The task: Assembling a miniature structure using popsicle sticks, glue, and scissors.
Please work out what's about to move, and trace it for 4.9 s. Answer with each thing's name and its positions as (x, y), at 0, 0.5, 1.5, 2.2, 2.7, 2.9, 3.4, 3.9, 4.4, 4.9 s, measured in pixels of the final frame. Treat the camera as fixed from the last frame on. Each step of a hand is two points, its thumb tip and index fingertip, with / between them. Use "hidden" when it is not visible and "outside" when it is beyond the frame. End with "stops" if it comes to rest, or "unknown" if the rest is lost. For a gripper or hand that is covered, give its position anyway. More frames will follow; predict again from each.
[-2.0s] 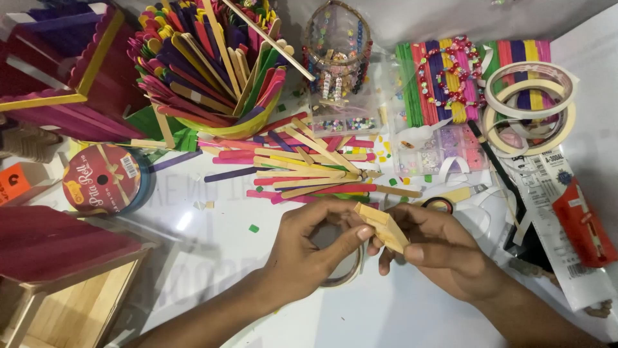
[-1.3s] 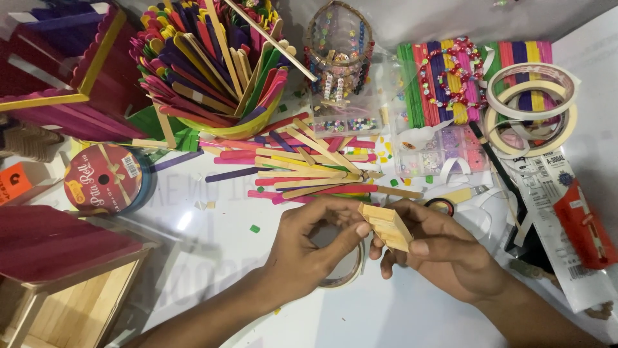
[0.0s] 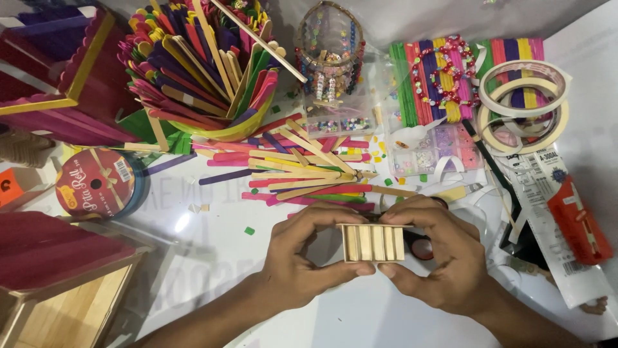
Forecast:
miniature popsicle-stick staircase: (373, 243) (369, 242) (368, 240) (369, 240) (371, 242) (371, 243) (345, 218) (344, 223) (341, 218) (343, 236)
white glue bottle with long nozzle: (411, 135) (411, 135) (411, 135) (411, 135) (411, 135) (411, 135) (411, 135) (420, 139) (471, 193) (483, 194)
left hand: (372, 270)/(355, 221) (374, 269)/(363, 221) (375, 266)/(363, 220) (381, 263)/(365, 217) (379, 269)/(363, 222) (378, 267)/(366, 223) (347, 235)/(337, 209) (344, 239)/(341, 214) (337, 238)/(327, 210) (336, 251)/(346, 214)
right hand: (384, 262)/(392, 222) (378, 266)/(386, 227) (380, 265)/(391, 222) (376, 262)/(378, 230) (378, 264)/(382, 230) (376, 266)/(383, 231) (417, 172)/(443, 132) (412, 151)/(440, 173) (465, 212)/(462, 181) (472, 213)/(467, 193)

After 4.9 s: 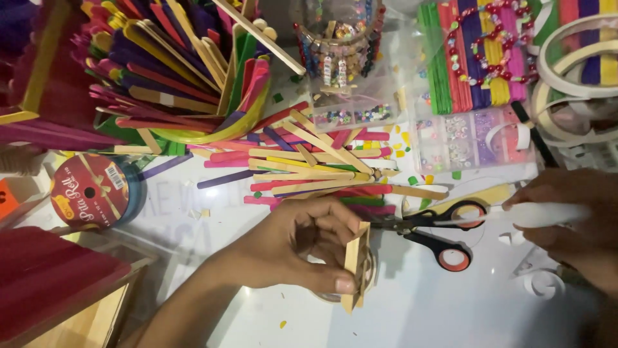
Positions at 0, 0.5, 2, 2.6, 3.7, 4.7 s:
miniature popsicle-stick staircase: (357, 265) (322, 236) (352, 229) (350, 231) stops
white glue bottle with long nozzle: (544, 215) (505, 207) (581, 228) (571, 241) (582, 252) (550, 262)
left hand: (348, 286)/(361, 235) (320, 251)/(328, 211) (347, 238)/(358, 204) (346, 239)/(358, 207) (340, 241)/(350, 200) (342, 246)/(331, 205)
right hand: (520, 223)/(515, 198) (501, 228)/(490, 189) (581, 225)/(539, 200) (567, 251)/(525, 219) (541, 242)/(526, 234) (523, 239)/(500, 258)

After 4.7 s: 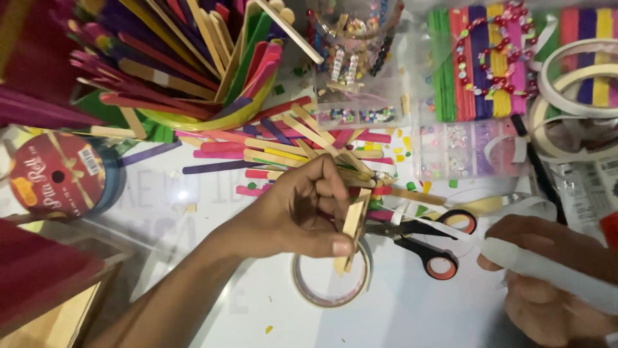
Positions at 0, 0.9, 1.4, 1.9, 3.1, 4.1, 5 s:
miniature popsicle-stick staircase: (352, 231) (363, 239) (365, 241) (365, 240) (362, 242) (357, 237) (354, 236)
white glue bottle with long nozzle: (548, 272) (534, 303) (538, 309) (536, 311) (539, 312) (537, 302) (515, 322)
left hand: (348, 248)/(338, 204) (360, 257)/(325, 210) (360, 262)/(327, 212) (361, 260)/(326, 212) (359, 257)/(328, 214) (356, 248)/(316, 207) (353, 248)/(314, 207)
right hand: (513, 247)/(490, 266) (509, 257)/(528, 276) (504, 282)/(529, 294) (495, 314)/(535, 314) (502, 306)/(530, 327) (517, 279)/(490, 286) (485, 320)/(511, 320)

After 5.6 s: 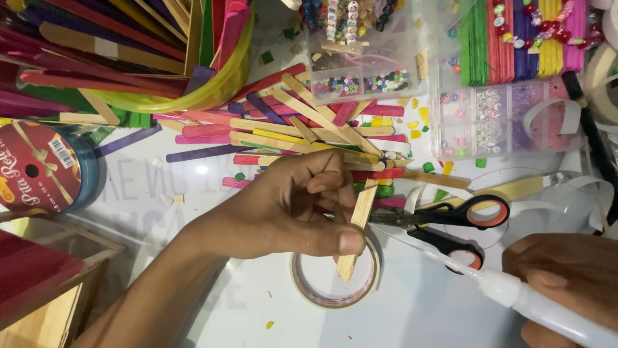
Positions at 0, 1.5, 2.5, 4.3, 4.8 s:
miniature popsicle-stick staircase: (356, 230) (353, 206) (357, 209) stops
left hand: (355, 244)/(309, 196) (354, 209)/(294, 183) (359, 215)/(295, 184) stops
right hand: (514, 266)/(542, 294) (517, 343)/(531, 324) (499, 285)/(528, 311) (508, 275)/(542, 279) (507, 297)/(534, 299)

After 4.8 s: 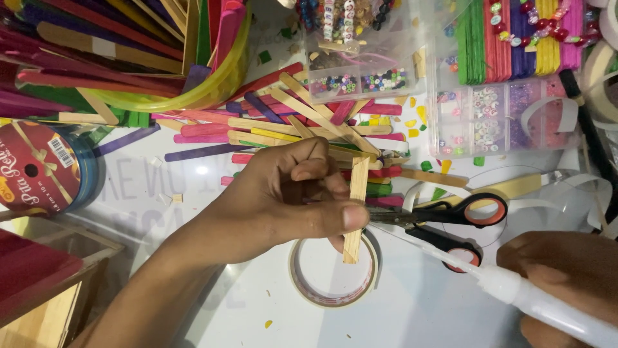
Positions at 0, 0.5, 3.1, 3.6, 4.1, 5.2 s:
miniature popsicle-stick staircase: (355, 210) (350, 197) (351, 190) (366, 226) (378, 243) (385, 262)
white glue bottle with long nozzle: (542, 306) (563, 314) hidden (589, 154) (578, 130) (518, 124)
left hand: (360, 216)/(296, 184) (356, 197)/(288, 180) (369, 196)/(311, 191) (379, 227)/(300, 208) (387, 244)/(308, 217) (397, 272)/(326, 230)
right hand: (507, 295)/(535, 297) (520, 302)/(538, 302) (573, 209)/(559, 206) (559, 160)/outside (551, 135)/(568, 115) (502, 134)/(523, 120)

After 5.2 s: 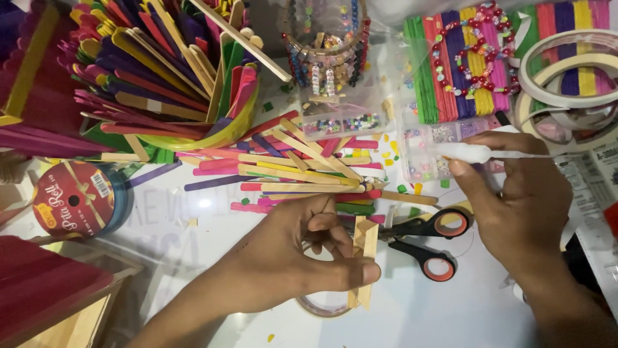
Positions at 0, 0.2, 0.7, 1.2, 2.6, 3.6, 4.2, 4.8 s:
miniature popsicle-stick staircase: (363, 262) (366, 263) (369, 262) (384, 297) (377, 307) (383, 265) (365, 267) (363, 272)
left hand: (373, 269)/(315, 239) (375, 271)/(318, 238) (378, 273)/(319, 238) (393, 332)/(341, 284) (374, 332)/(350, 296) (370, 292)/(316, 279) (362, 302)/(332, 241) (370, 310)/(358, 247)
right hand: (458, 161)/(472, 150) (453, 162)/(477, 143) (450, 164)/(475, 150) (450, 163)/(482, 156) (387, 334)/(383, 277) (402, 284)/(416, 235) (374, 278)/(384, 237) (373, 287)/(384, 246)

